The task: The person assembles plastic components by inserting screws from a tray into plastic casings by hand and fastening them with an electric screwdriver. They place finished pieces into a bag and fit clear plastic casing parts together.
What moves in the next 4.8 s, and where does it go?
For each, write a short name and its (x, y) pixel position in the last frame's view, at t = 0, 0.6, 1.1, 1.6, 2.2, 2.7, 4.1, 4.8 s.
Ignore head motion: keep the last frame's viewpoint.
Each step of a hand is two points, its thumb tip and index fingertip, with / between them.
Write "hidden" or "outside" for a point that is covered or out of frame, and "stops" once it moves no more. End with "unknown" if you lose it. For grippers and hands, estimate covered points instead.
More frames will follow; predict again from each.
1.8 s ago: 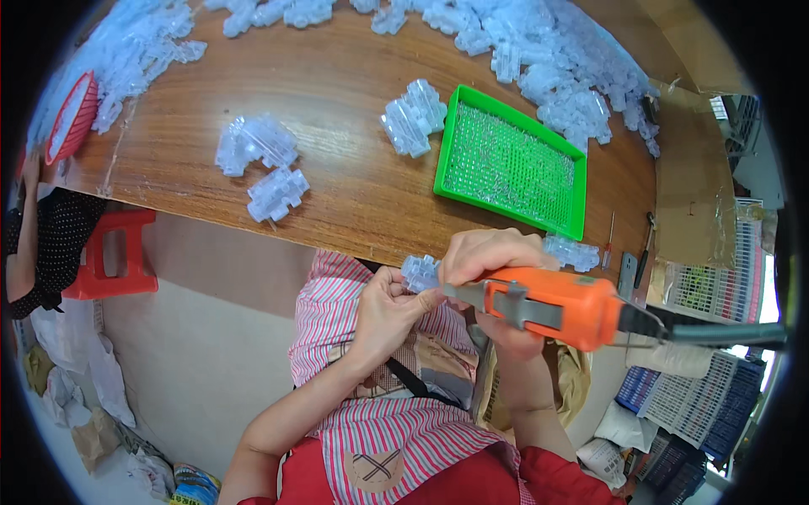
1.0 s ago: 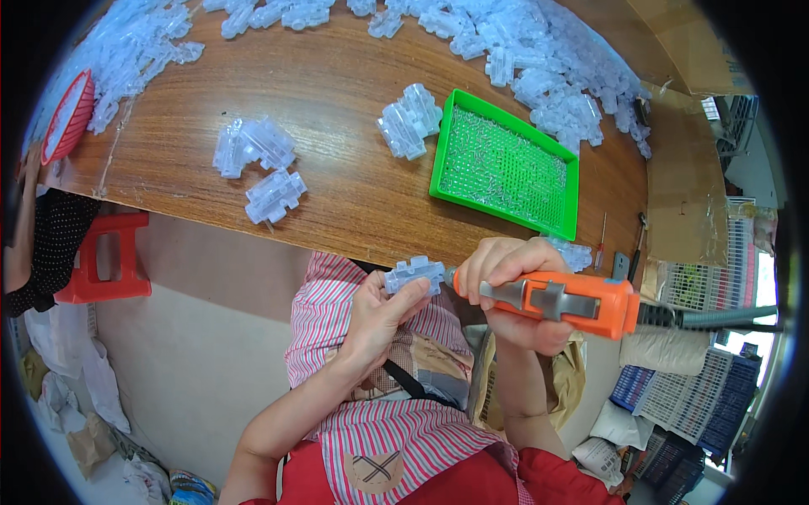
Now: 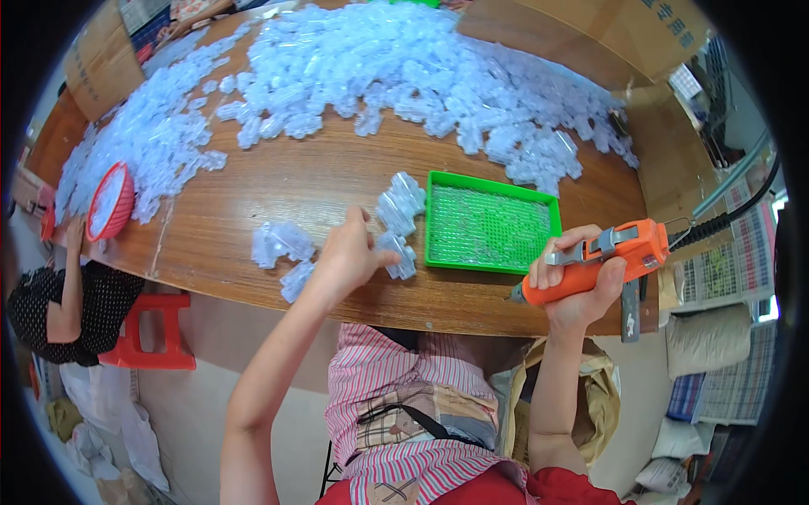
orange electric screwdriver: (592, 263) (657, 288) (639, 286) (551, 309) (495, 313) (485, 321) (502, 311) (515, 320)
clear plastic casing: (541, 285) (564, 286) (528, 308) (428, 349) (419, 342) (419, 341) (428, 332) (422, 329)
left hand: (393, 256)/(362, 222) (541, 299)/(540, 289) (510, 324)/(511, 292) (434, 350)/(432, 338) (428, 342)/(429, 338) (428, 342)/(428, 338) (432, 338)/(424, 335) (429, 336)/(423, 331)
right hand: (629, 266)/(564, 242) (677, 288)/(637, 261) (654, 283)/(614, 261) (587, 332)/(512, 285) (520, 343)/(454, 301) (469, 344)/(431, 306) (516, 341)/(458, 300) (530, 347)/(471, 305)

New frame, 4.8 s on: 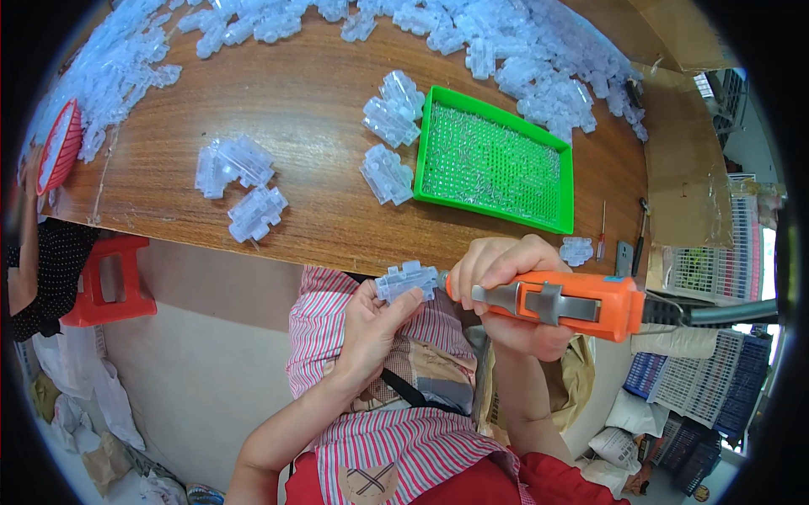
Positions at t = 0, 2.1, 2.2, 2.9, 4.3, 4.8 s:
orange electric screwdriver: (551, 300) (645, 308) (651, 309) (565, 286) (555, 292) (533, 299)
clear plastic casing: (407, 282) (338, 114) stops
clear plastic casing: (576, 251) (576, 251) (576, 251) (407, 298) (419, 287) (418, 290)
left hand: (415, 289)/(405, 281) (580, 256)/(586, 228) (583, 253)/(588, 220) (408, 301)/(412, 292) (419, 291)/(408, 287) (420, 296)/(407, 289)
right hand: (570, 344)/(489, 268) (596, 321)/(601, 284) (602, 324)/(600, 288) (618, 348)/(505, 259) (595, 370)/(498, 268) (541, 380)/(467, 275)

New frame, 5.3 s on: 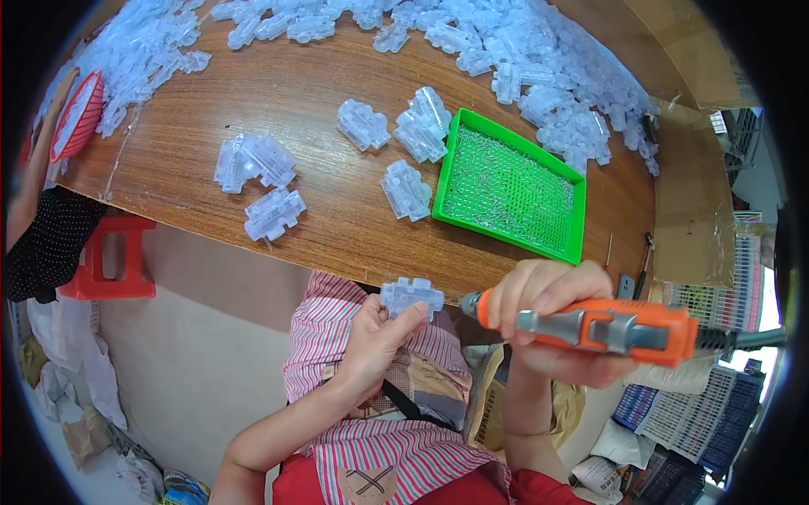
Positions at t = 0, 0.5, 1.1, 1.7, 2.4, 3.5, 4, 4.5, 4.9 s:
orange electric screwdriver: (592, 327) (550, 323) (566, 286) (644, 87) stops
clear plastic casing: (406, 191) (406, 191) (406, 191) (406, 191) (378, 241) (497, 416) hidden hidden hidden
clear plastic casing: (412, 298) (411, 294) (411, 293) (361, 176) hidden hidden hidden hidden hidden
left hand: (417, 304)/(411, 296) (417, 303)/(412, 294) (417, 298)/(415, 292) (352, 182)/(353, 147) (363, 252)/(369, 203) (487, 430)/(503, 411) outside unknown
right hand: (633, 404)/(546, 304) (577, 393)/(494, 301) (600, 330)/(512, 249) (561, 208)/(646, 199) (412, 90)/(429, 53) (595, 415)/(604, 399) outside outside outside

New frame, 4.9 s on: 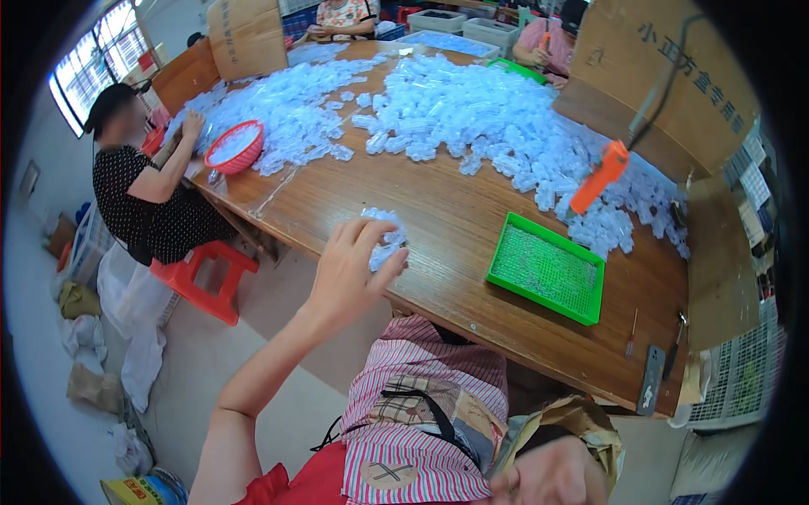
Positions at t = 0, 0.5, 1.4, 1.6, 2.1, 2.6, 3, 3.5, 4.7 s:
clear plastic casing: (383, 256) (406, 272) (523, 298) stops
clear plastic casing: (388, 225) (388, 225) (454, 284) (496, 311) (524, 323) (526, 297) (553, 332) (553, 300) (553, 300)
clear plastic casing: (370, 217) (370, 217) (370, 217) (370, 217) (359, 228) (505, 305) (487, 295) (481, 291) (481, 291)
left hand: (395, 278)/(385, 248) (395, 286)/(388, 262) (453, 305)/(452, 249) (491, 334)/(490, 276) (371, 238)/(349, 209) (490, 326)/(508, 264) (491, 326)/(507, 285) (493, 278)/(497, 254) (503, 239)/(505, 233)
right hand: (491, 485)/(490, 501) (443, 306)/(452, 279) (490, 321)/(511, 310) (502, 324)/(511, 310) (530, 330)/(541, 323) (519, 326)/(528, 307) (564, 342)/(570, 337) (548, 285)/(554, 268) (510, 277)/(511, 269)

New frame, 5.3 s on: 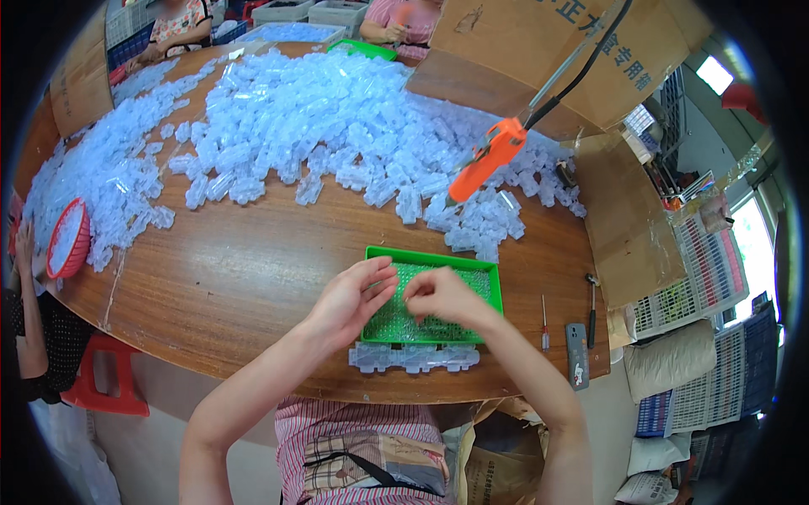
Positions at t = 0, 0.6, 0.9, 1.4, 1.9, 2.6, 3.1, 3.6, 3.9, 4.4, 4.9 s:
handful of small screws: hidden (416, 309) (421, 314) (397, 346) (439, 389) (440, 391) (441, 394) (426, 401) (428, 400) (434, 395) (432, 401)
left hand: (374, 260)/(388, 261) (404, 261)/(444, 252) (408, 268)/(444, 258) (389, 306)/(413, 307) (435, 363)/(456, 365) (435, 355)/(467, 361) (434, 362)/(460, 365) (421, 372)/(445, 372) (420, 371)/(446, 370) (419, 359)/(458, 360) (423, 368)/(456, 368)
right hand: (410, 306)/(408, 301) (429, 301)/(426, 299) (435, 307)/(430, 302) (483, 337)/(479, 331) (482, 361)/(493, 347) (463, 383)/(467, 372) (456, 383)/(462, 377) (466, 371)/(470, 363) (468, 370)/(472, 364) (457, 394)/(461, 385) (452, 397)/(456, 390)

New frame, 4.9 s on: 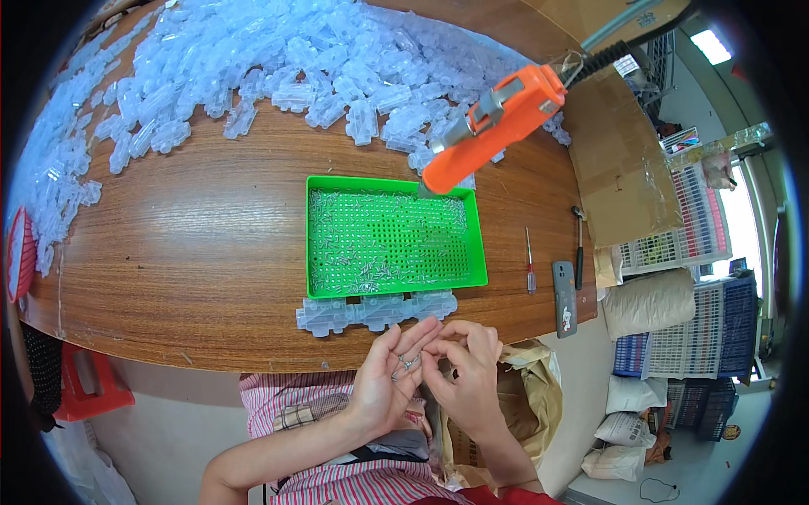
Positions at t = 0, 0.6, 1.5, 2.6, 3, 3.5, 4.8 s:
handful of small screws: (406, 365) (403, 364) hidden hidden hidden (378, 371) (384, 364)
right hand: (430, 358)/(433, 350) (434, 347)/(438, 341) (430, 315)/(434, 308) (424, 361)/(419, 339) (428, 346)/(434, 328) (419, 316)/(423, 308) (420, 353)/(423, 343)

